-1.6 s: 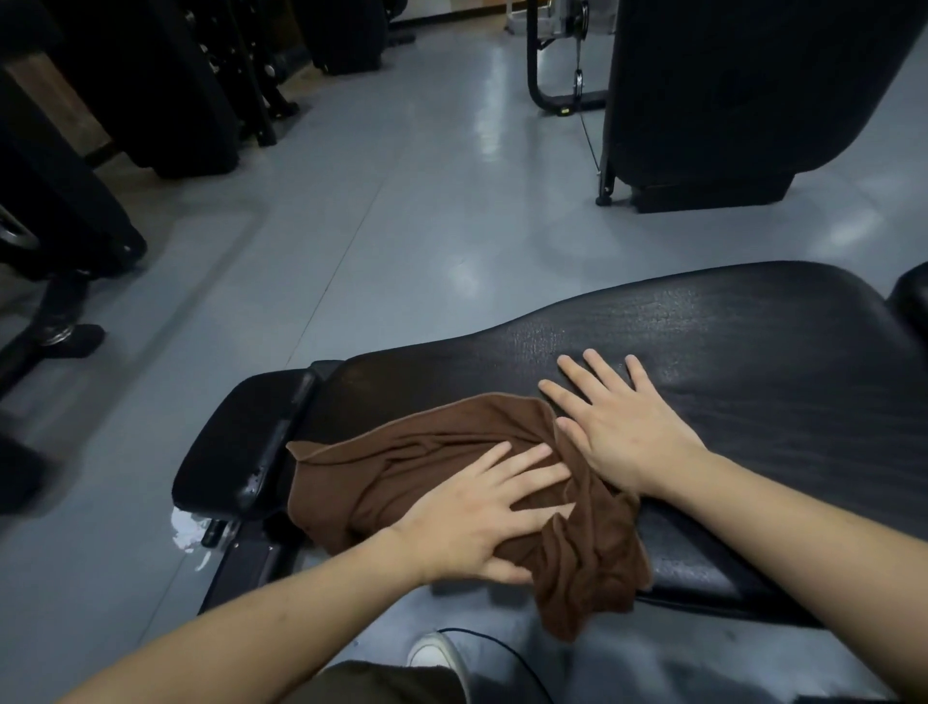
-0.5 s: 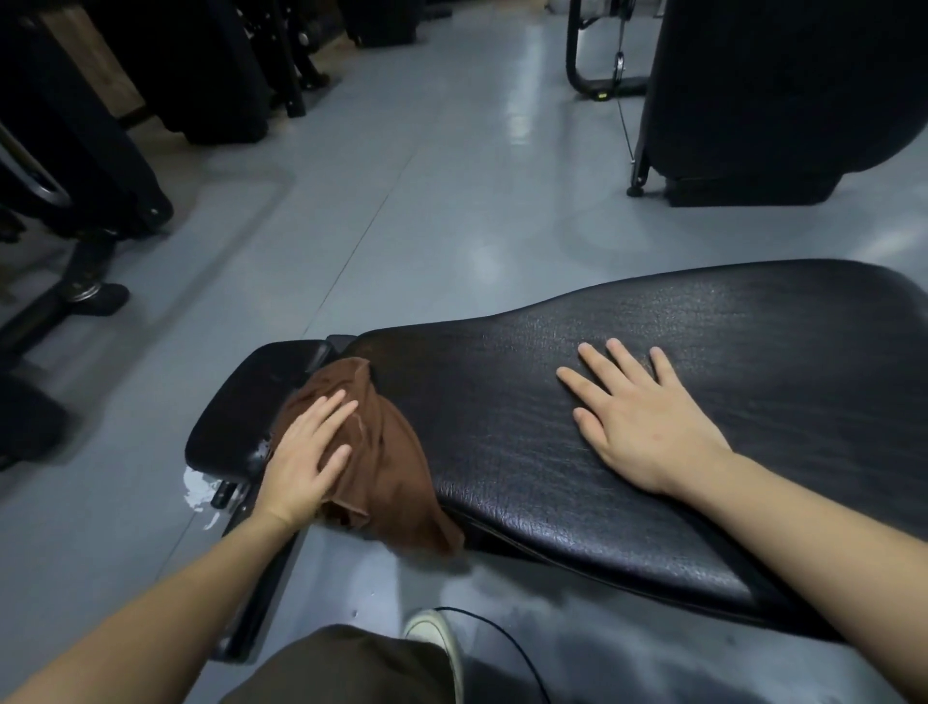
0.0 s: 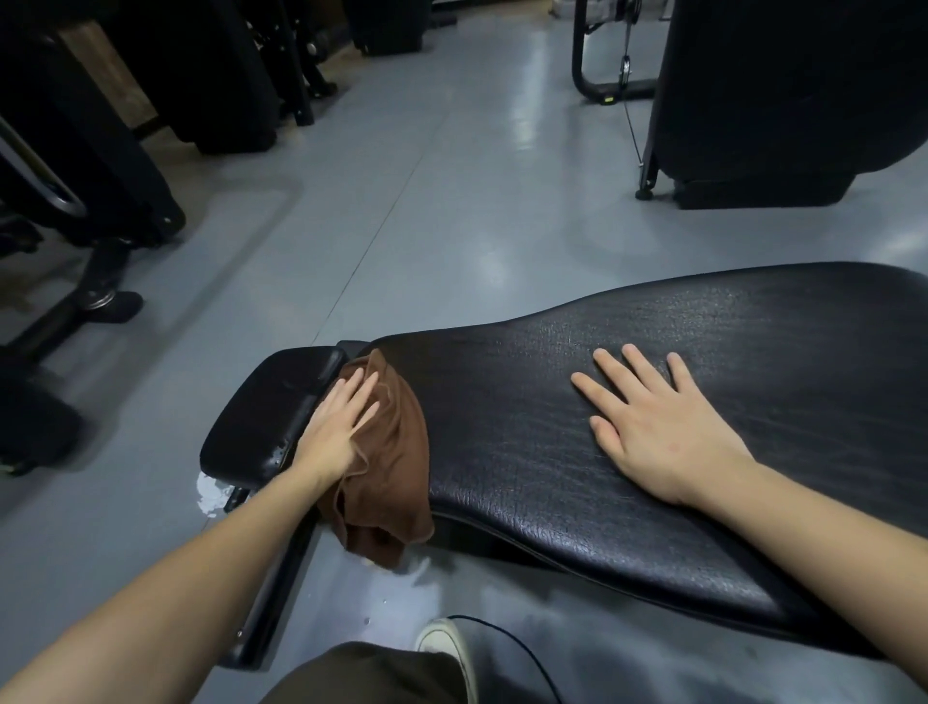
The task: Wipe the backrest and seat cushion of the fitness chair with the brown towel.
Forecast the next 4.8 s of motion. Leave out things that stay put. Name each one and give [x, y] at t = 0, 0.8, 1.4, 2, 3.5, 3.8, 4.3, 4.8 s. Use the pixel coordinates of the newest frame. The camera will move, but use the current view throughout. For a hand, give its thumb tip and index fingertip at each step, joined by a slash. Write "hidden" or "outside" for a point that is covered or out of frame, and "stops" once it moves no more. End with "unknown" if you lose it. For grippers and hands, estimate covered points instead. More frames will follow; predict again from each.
brown towel: [380, 457] [431, 368] [450, 356] [394, 360] [445, 444] [437, 417] [443, 386] [454, 427]
left hand: [370, 411]/[367, 370] [530, 331]/[523, 309] [496, 318]/[486, 328] [383, 353]/[355, 355] [547, 489]/[559, 433] [492, 408]/[487, 369] [527, 374]/[524, 337] [545, 467]/[546, 430]

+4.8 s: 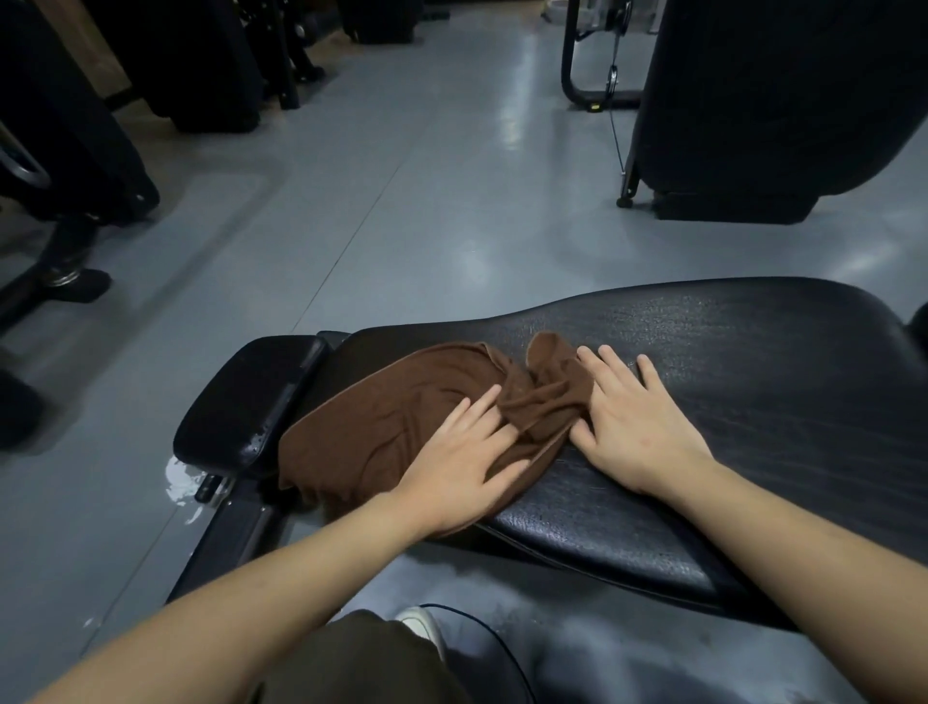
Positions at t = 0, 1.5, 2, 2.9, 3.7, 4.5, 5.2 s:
brown towel: [435, 418] [405, 379] [374, 416] [354, 427] [175, 374] [263, 364] [232, 411]
left hand: [521, 459]/[523, 423] [504, 370]/[478, 312] [434, 402]/[437, 380] [375, 423]/[365, 396] [182, 372]/[169, 358] [294, 358]/[290, 339] [264, 438]/[275, 413]
right hand: [575, 412]/[569, 360] [574, 413]/[552, 370] [575, 412]/[552, 369] [444, 415]/[448, 367] [367, 422]/[377, 378] [369, 432]/[390, 393] [361, 426]/[376, 380]

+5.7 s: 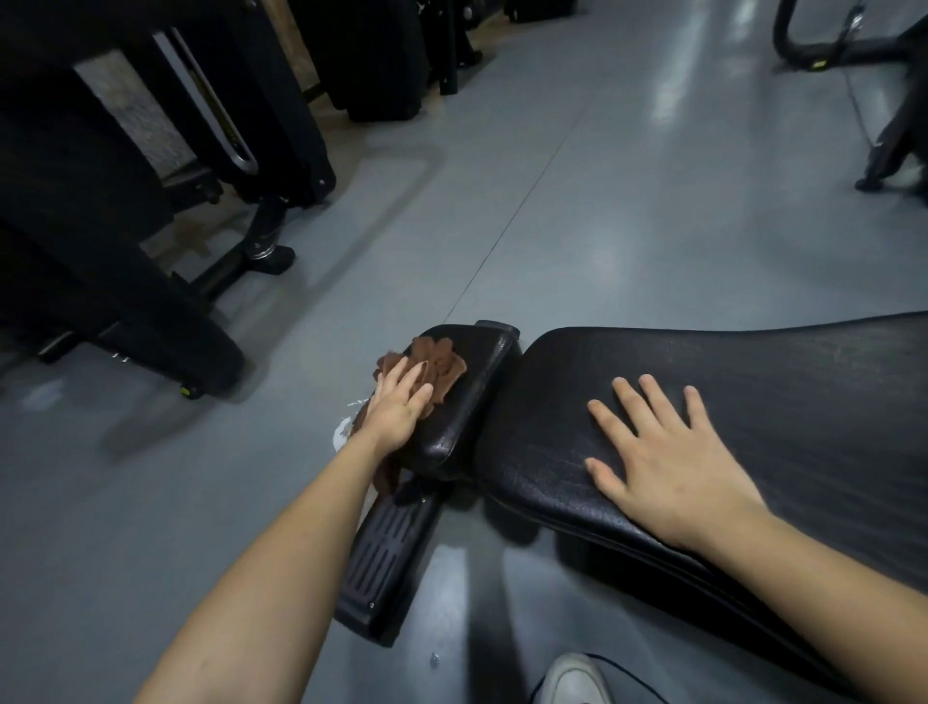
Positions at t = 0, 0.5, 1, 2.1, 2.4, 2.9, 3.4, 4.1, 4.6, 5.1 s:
brown towel: [420, 377] [407, 381] [429, 432] [462, 348] [442, 390] [426, 430] [387, 414] [427, 332] [473, 329] [456, 354]
left hand: [425, 386]/[417, 366] [409, 395]/[404, 377] [454, 482]/[458, 443] [504, 367]/[518, 333] [479, 423]/[488, 405] [433, 437]/[427, 422] [390, 396]/[367, 392] [423, 337]/[423, 338] [525, 335]/[520, 336] [491, 394]/[502, 379]

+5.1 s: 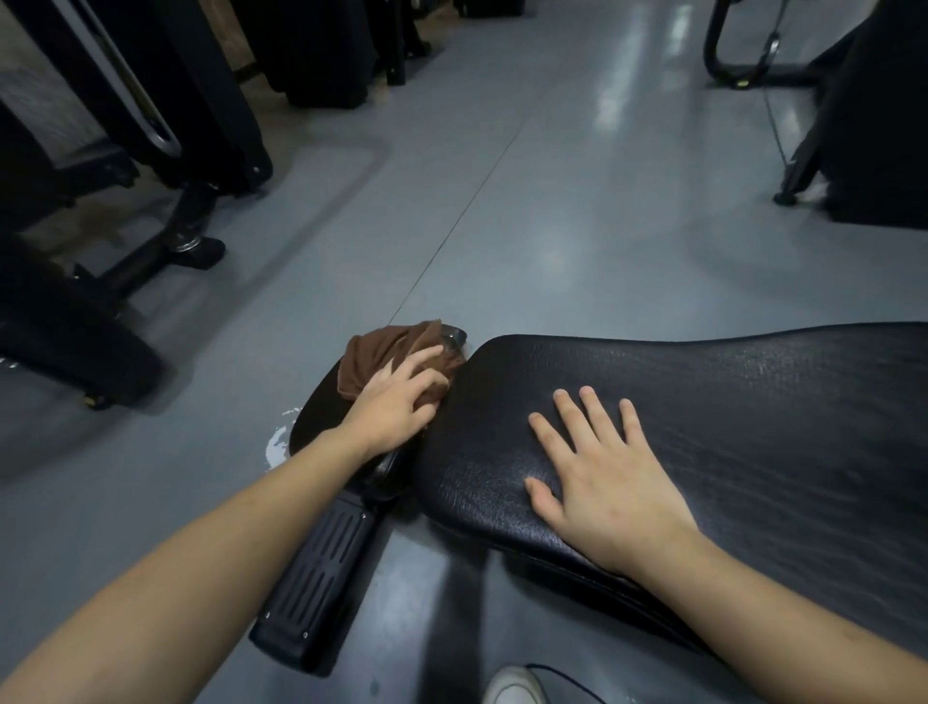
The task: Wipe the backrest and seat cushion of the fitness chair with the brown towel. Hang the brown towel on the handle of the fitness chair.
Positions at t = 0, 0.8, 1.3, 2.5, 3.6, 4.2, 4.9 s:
brown towel: [394, 363] [402, 338] [333, 405] [402, 383] outside hidden hidden
left hand: [432, 405]/[443, 388] [449, 331]/[427, 320] [347, 405]/[329, 385] [434, 385]/[428, 360] outside outside unknown
right hand: [530, 479]/[547, 428] [530, 478]/[546, 422] [532, 480]/[547, 426] [533, 476]/[538, 406] outside unknown

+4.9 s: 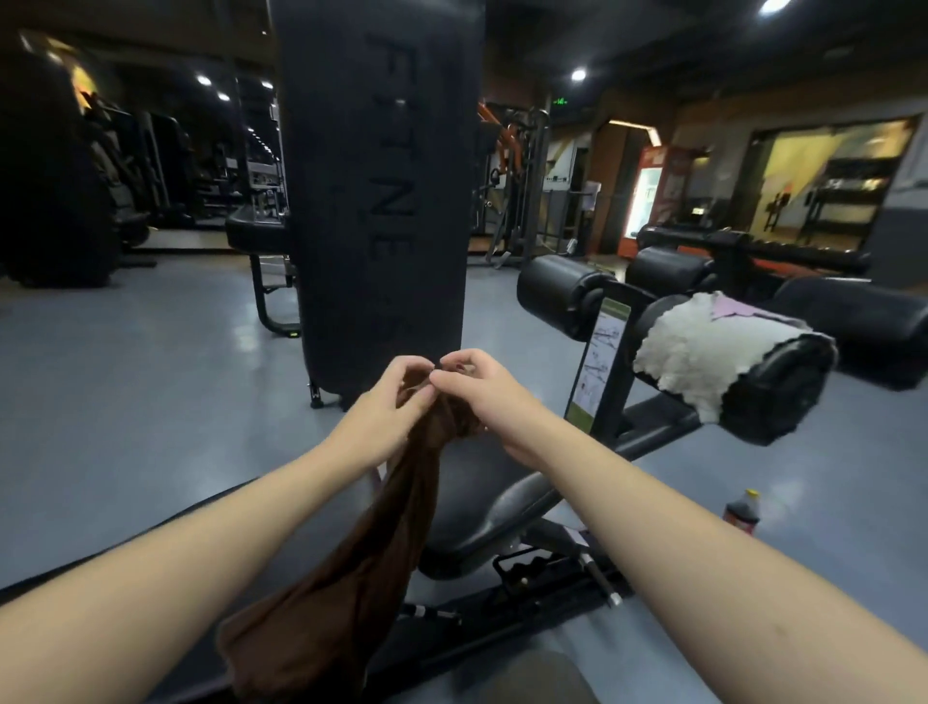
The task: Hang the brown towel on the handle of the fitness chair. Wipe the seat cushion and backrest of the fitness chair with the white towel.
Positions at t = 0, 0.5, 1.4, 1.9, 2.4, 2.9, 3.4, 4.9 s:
brown towel: [384, 530] [445, 502] [637, 308] [640, 320] [636, 324] [628, 383] stops
white towel: [710, 348] [710, 348] [710, 348] [710, 348] [710, 348] [700, 356] [513, 416] [459, 499]
left hand: [437, 388]/[438, 372] [489, 304]/[480, 305] [632, 364]/[618, 347] [617, 345]/[634, 333] [649, 350]/[642, 317] [670, 358]/[645, 342] [482, 397]/[466, 400] [357, 547]/[363, 519]
right hand: [433, 372]/[437, 366] [470, 361]/[468, 342] [684, 183]/[671, 178] [720, 245]/[709, 230] [732, 271]/[731, 266] [686, 294]/[678, 292] [543, 328]/[525, 322] [427, 515]/[414, 491]

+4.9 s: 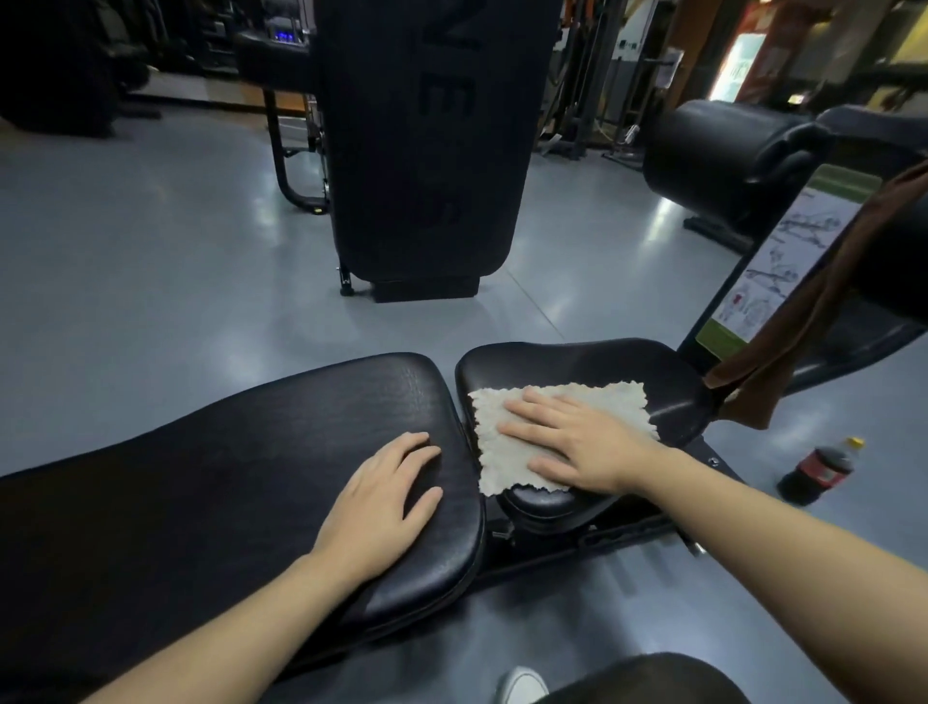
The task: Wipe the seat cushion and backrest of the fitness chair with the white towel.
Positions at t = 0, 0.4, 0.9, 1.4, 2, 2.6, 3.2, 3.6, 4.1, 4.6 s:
white towel: [558, 433] [538, 387] [548, 396] [557, 426] [601, 389] [570, 453] [549, 464] [533, 424] [511, 373] [523, 419]
right hand: [528, 455]/[501, 418] [502, 405]/[491, 368] [500, 410]/[500, 373] [516, 448]/[497, 402] [557, 375]/[573, 346] [534, 474]/[536, 430] [499, 508]/[492, 448] [478, 440]/[463, 407] [453, 376]/[451, 362] [466, 422]/[461, 392]

